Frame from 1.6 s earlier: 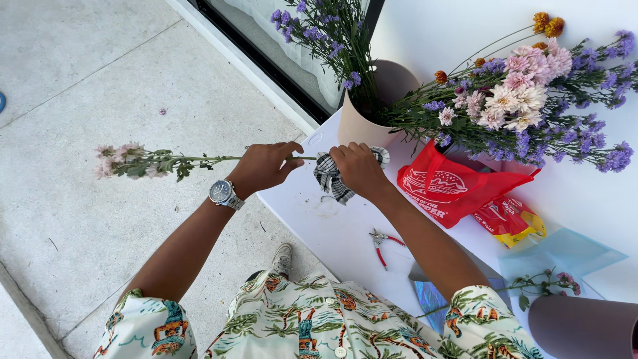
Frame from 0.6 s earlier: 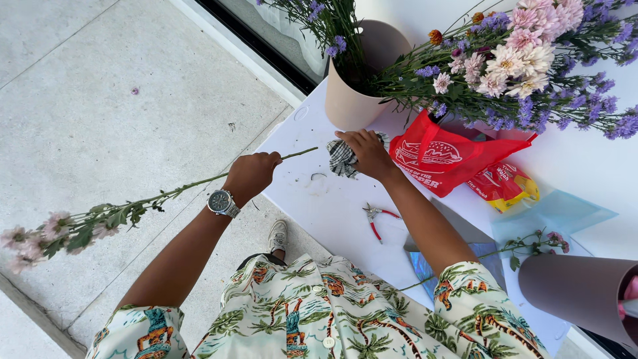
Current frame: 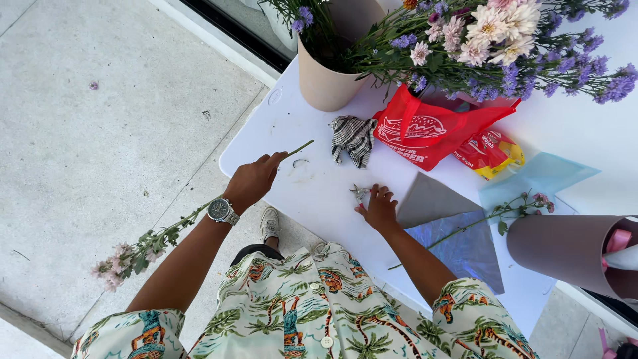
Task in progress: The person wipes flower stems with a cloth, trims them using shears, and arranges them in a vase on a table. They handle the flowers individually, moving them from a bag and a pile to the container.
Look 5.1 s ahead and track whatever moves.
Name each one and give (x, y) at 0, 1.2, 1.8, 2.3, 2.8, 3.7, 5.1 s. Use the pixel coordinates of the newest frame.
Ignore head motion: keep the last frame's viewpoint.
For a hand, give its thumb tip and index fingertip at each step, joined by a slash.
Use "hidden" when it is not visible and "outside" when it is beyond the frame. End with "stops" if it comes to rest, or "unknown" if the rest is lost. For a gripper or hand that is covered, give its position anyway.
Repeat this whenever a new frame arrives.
pale pink flower stem: (189, 217) (192, 204) (188, 209) (195, 226) (198, 248) (200, 234) (408, 226)
red-handled shears: (363, 195) (329, 147) (326, 151) (323, 154) (320, 163) (340, 193) (344, 192)
left hand: (275, 166)/(284, 155) (271, 162)/(283, 151) (270, 167)/(282, 156) (274, 171)/(284, 160) (278, 175)/(286, 169) (288, 190)/(296, 181) (406, 290)/(419, 262)
right hand: (356, 208)/(378, 186) (330, 158)/(336, 142) (326, 163)/(331, 147) (324, 163)/(330, 152) (322, 172)/(328, 169) (336, 186)/(348, 171) (446, 337)/(446, 332)

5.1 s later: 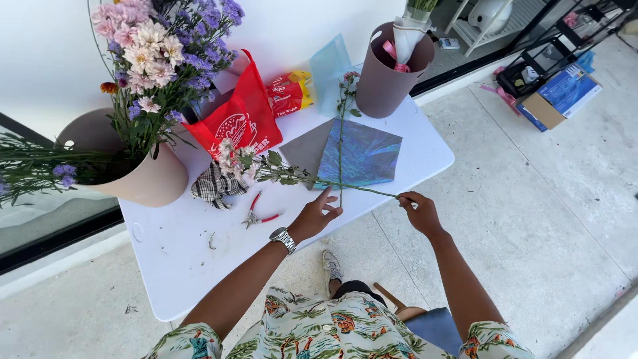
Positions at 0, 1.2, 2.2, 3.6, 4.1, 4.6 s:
pale pink flower stem: (304, 179) (347, 107) (340, 116) (333, 140) stops
left hand: (341, 208)/(331, 187) (338, 121)/(335, 116) (333, 146)/(334, 145) (283, 314)/(284, 320) unknown
right hand: (400, 198)/(397, 196) (365, 190)/(360, 189) (343, 153)/(344, 155) (365, 227)/(375, 232) unknown

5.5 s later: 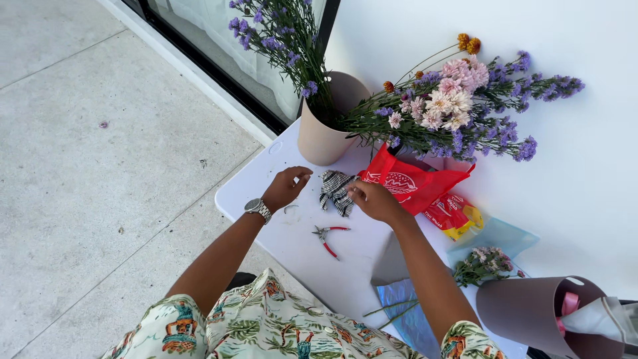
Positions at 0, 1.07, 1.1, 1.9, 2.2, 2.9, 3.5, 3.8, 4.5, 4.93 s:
magenta flower stem: hidden hidden hidden (386, 109) (372, 87) (367, 84) (357, 79) (358, 80) (382, 54) (355, 48)
pink chrysanthemum stem: hidden (474, 98) (474, 98) (435, 66) (387, 26) (380, 32) (437, 5) (453, 71) stops
left hand: (307, 176)/(311, 172) (351, 124)/(352, 124) (350, 123)/(351, 124) (348, 105)/(344, 110) (341, 95)/(341, 97) (349, 96)/(344, 92) (333, 82)/(330, 82) (336, 78)/(337, 69) (324, 97)/(331, 90) (332, 86)/(334, 84)
right hand: (351, 193)/(347, 189) (363, 126)/(363, 123) (358, 131)/(360, 128) (359, 135)/(364, 136) (368, 115)/(376, 112) (348, 100)/(358, 99) (356, 92)/(358, 88) (339, 91)/(342, 88) (366, 76)/(364, 72) (343, 69)/(347, 61)

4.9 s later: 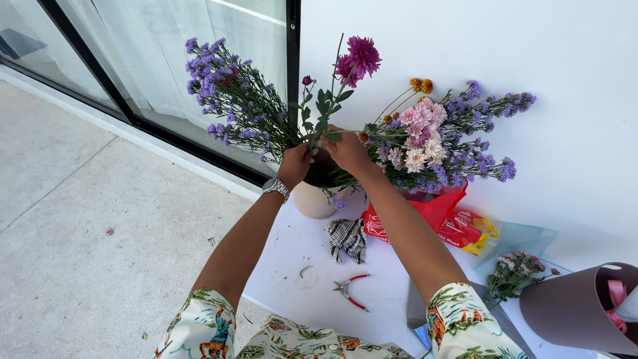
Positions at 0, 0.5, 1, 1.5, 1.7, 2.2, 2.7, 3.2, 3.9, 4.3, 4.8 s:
checkered cloth: (347, 238) (347, 238) (347, 238) (347, 238) (347, 238) (347, 238) (347, 238) (351, 227) (336, 231) (294, 258) (311, 258)
magenta flower stem: (324, 115) (285, 137) (271, 144) (154, 178) (145, 205) (159, 244) (181, 256) (193, 267) (192, 251) (206, 245) (193, 249)
pink chrysanthemum stem: (419, 120) (399, 123) (409, 130) stops
left hand: (313, 150)/(314, 147) (288, 159)/(288, 157) (291, 150)/(303, 145) (282, 184)/(280, 181) (283, 183)/(280, 170) (258, 198)/(262, 191) (278, 228)/(283, 224) (279, 238)/(282, 234) (270, 243)/(273, 239) (290, 251)/(293, 249) (285, 247)/(286, 245)
right hand: (319, 138)/(320, 130) (349, 142)/(341, 130) (314, 163)/(313, 147) (294, 157)/(289, 159) (279, 169)/(276, 164) (283, 196)/(276, 180) (299, 241)/(295, 216) (327, 238)/(332, 221) (346, 239)/(347, 229) (311, 264)/(301, 244) (336, 260)/(316, 238)

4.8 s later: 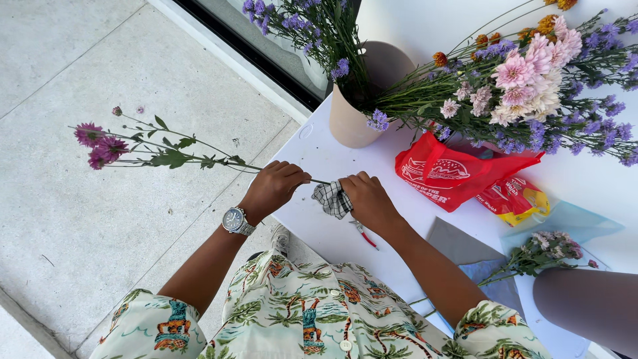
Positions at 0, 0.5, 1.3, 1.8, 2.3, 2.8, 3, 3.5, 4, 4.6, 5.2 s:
checkered cloth: (332, 197) (322, 200) (334, 193) (332, 194) (354, 179) (372, 169) (380, 169) stops
red-handled shears: (362, 229) (362, 229) (362, 229) (362, 229) (362, 229) (362, 229) (362, 229) (363, 224) (355, 201) (352, 202) (348, 203)
magenta flower stem: (209, 162) (219, 169) (203, 170) (205, 173) (218, 195) (213, 193) (206, 192) (217, 189) (221, 194) (221, 197) (217, 211)
left hand: (307, 182)/(308, 180) (312, 190)/(317, 186) (296, 178)/(297, 177) (304, 185)/(311, 181) (297, 178)/(305, 173) (292, 184)/(299, 180) (296, 189)/(300, 185) (302, 186)/(305, 182) (306, 192)/(309, 187) (306, 194)/(308, 190) (306, 199)/(309, 196)
right hand: (357, 205)/(342, 177) (340, 196)/(329, 180) (354, 195)/(340, 170) (351, 194)/(335, 175) (360, 172)/(354, 160) (385, 173)/(376, 152) (368, 198)/(372, 190) (363, 236)/(372, 221) (354, 211)/(357, 201) (351, 214)/(355, 201) (349, 215)/(354, 207)

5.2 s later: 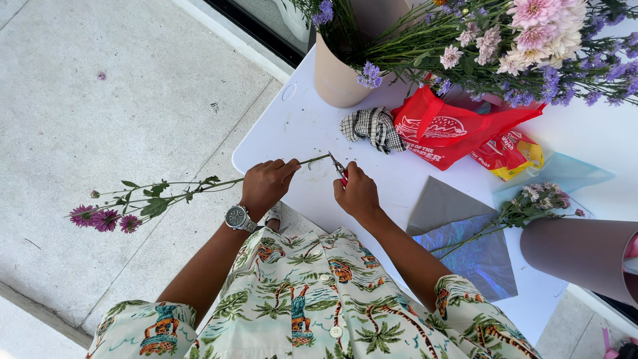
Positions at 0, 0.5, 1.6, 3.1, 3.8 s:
magenta flower stem: (199, 189) (191, 195) (269, 178) (499, 232) (482, 234)
left hand: (295, 169)/(298, 165) (286, 174)/(287, 172) (358, 230)/(367, 222) (480, 247)/(486, 233) (450, 250)/(447, 242)
right hand: (341, 182)/(346, 173) (341, 183)/(348, 173) (386, 200)/(378, 193) (431, 278)/(431, 271) (491, 245)/(493, 224)

